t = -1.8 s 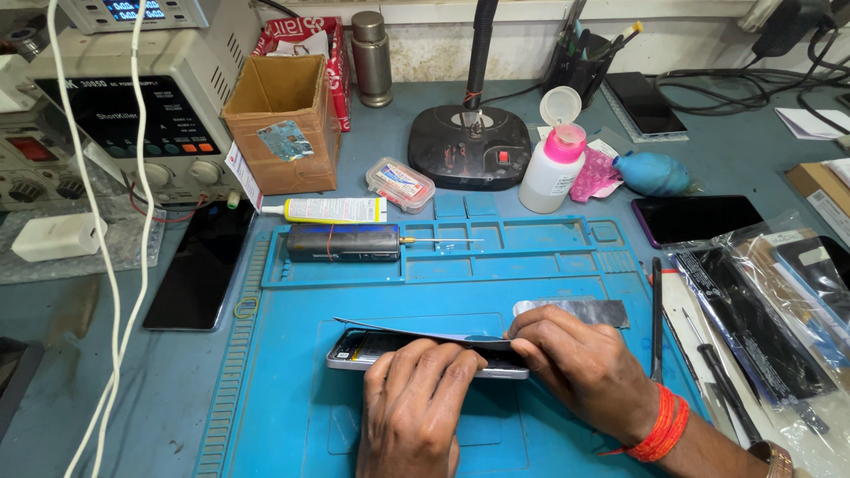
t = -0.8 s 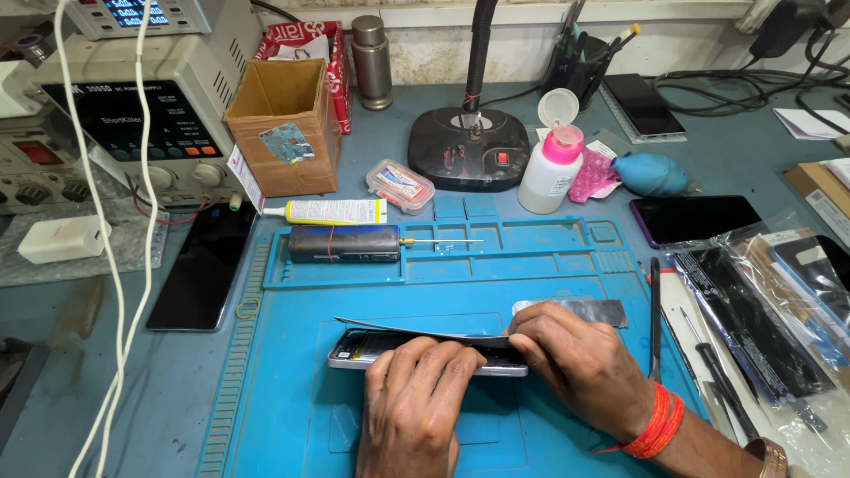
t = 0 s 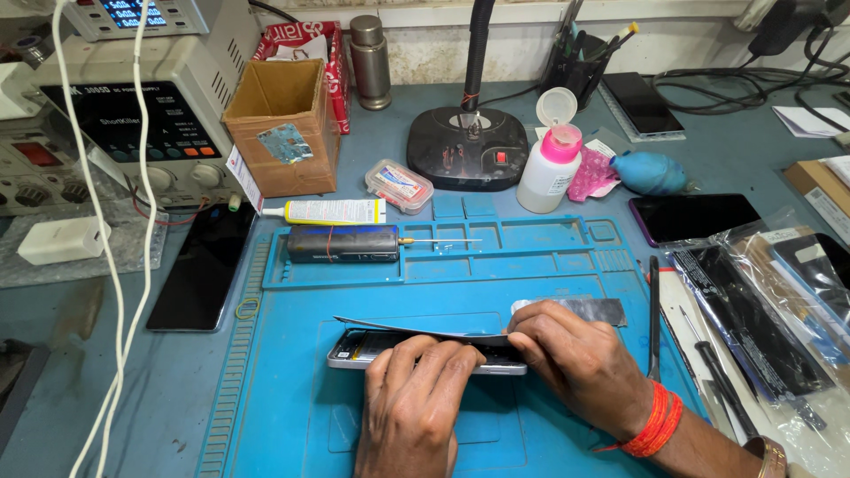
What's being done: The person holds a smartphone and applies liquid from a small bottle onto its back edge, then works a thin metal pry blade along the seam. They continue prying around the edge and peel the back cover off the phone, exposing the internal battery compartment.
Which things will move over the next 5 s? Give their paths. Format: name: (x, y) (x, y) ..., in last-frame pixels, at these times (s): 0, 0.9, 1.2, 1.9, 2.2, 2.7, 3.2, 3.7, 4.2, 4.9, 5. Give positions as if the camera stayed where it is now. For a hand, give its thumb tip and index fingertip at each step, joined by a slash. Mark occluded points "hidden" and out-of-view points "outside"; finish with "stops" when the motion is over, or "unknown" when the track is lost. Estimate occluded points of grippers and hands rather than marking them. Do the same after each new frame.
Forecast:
left hand: (447, 386)/(474, 353) (442, 386)/(473, 352) (442, 386)/(472, 353) (440, 391)/(470, 353) (442, 390)/(470, 354) (444, 391)/(470, 356) (440, 399)/(470, 363) (440, 403)/(467, 367) (441, 404)/(466, 368) (450, 405)/(467, 376) (452, 405)/(468, 376)

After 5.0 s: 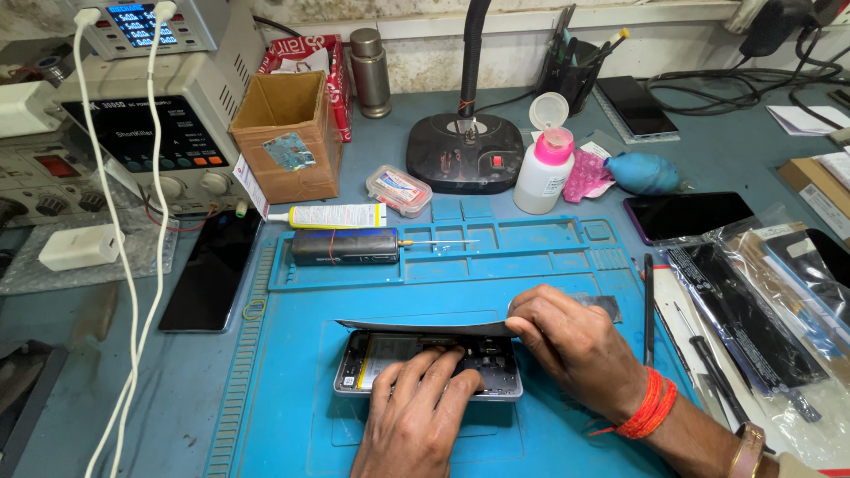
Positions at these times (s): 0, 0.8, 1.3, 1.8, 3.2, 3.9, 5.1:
phone back cover: (426, 329) (429, 325) (431, 317) (432, 305) (430, 309) (429, 296) (456, 278)
left hand: (455, 405)/(470, 376) (465, 410)/(474, 385) (468, 409)/(477, 391) (461, 416)/(479, 397) (454, 408)/(459, 351) (409, 372)/(385, 308) (378, 359)/(341, 279)
right hand: (510, 326)/(518, 320) (512, 315)/(520, 312) (514, 303)/(521, 304) (512, 282)/(516, 288) (503, 300)/(495, 293) (495, 297)/(497, 268) (536, 264)/(534, 238)

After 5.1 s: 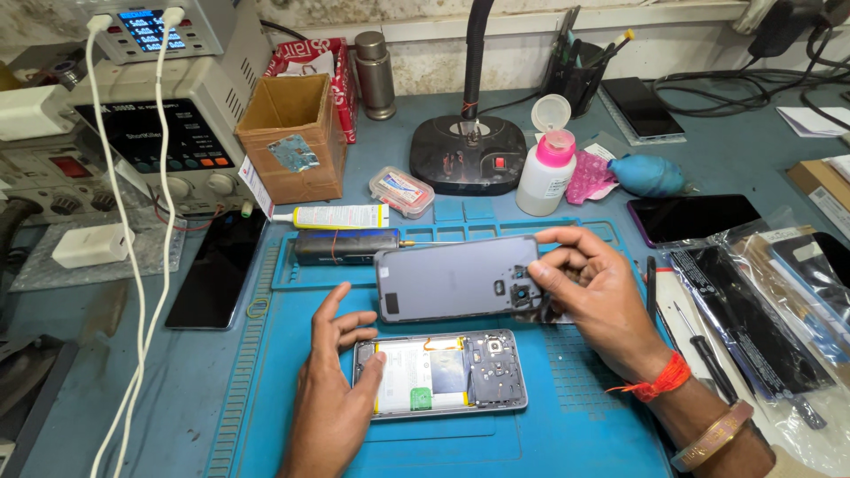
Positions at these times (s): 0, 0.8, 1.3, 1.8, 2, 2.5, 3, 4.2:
phone back cover: (458, 279) (433, 308) (392, 288) (387, 291) (403, 302) (421, 309) (429, 318) (445, 374)
left hand: (381, 358)/(345, 278) (374, 331)/(361, 300) (340, 326)/(322, 297) (333, 328)/(319, 301) (346, 332)/(332, 306) (356, 333)/(347, 310) (365, 320)/(357, 318) (417, 445)/(431, 345)
right hand: (539, 265)/(537, 240) (524, 292)/(520, 272) (542, 265)/(538, 286) (562, 257)/(550, 281) (541, 271)/(535, 241) (542, 280)/(537, 252) (530, 312)/(493, 316) (524, 417)/(478, 333)

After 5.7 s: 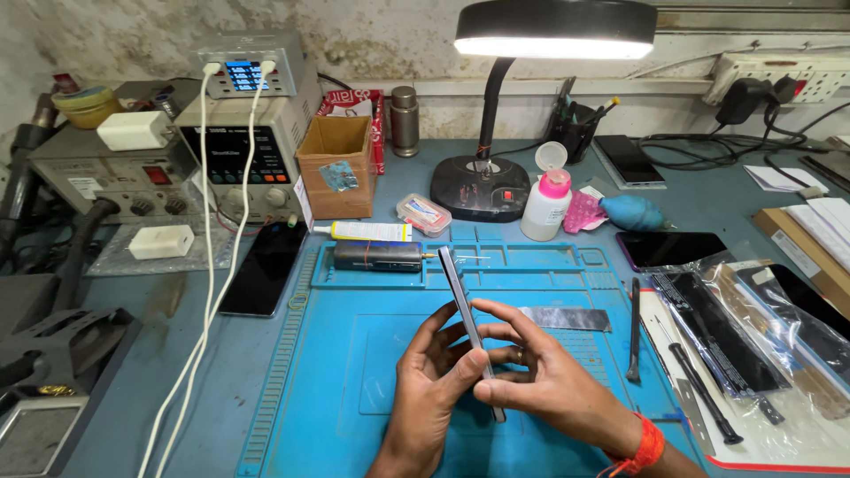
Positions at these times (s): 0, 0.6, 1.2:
smartphone body: (473, 333) (496, 313) (510, 310)
phone back cover: (469, 333) (489, 313) (501, 310)
left hand: (480, 351)/(466, 302) (496, 341)/(486, 296) (512, 369)/(497, 303)
right hand: (481, 390)/(472, 302) (499, 360)/(494, 297) (518, 352)/(504, 295)

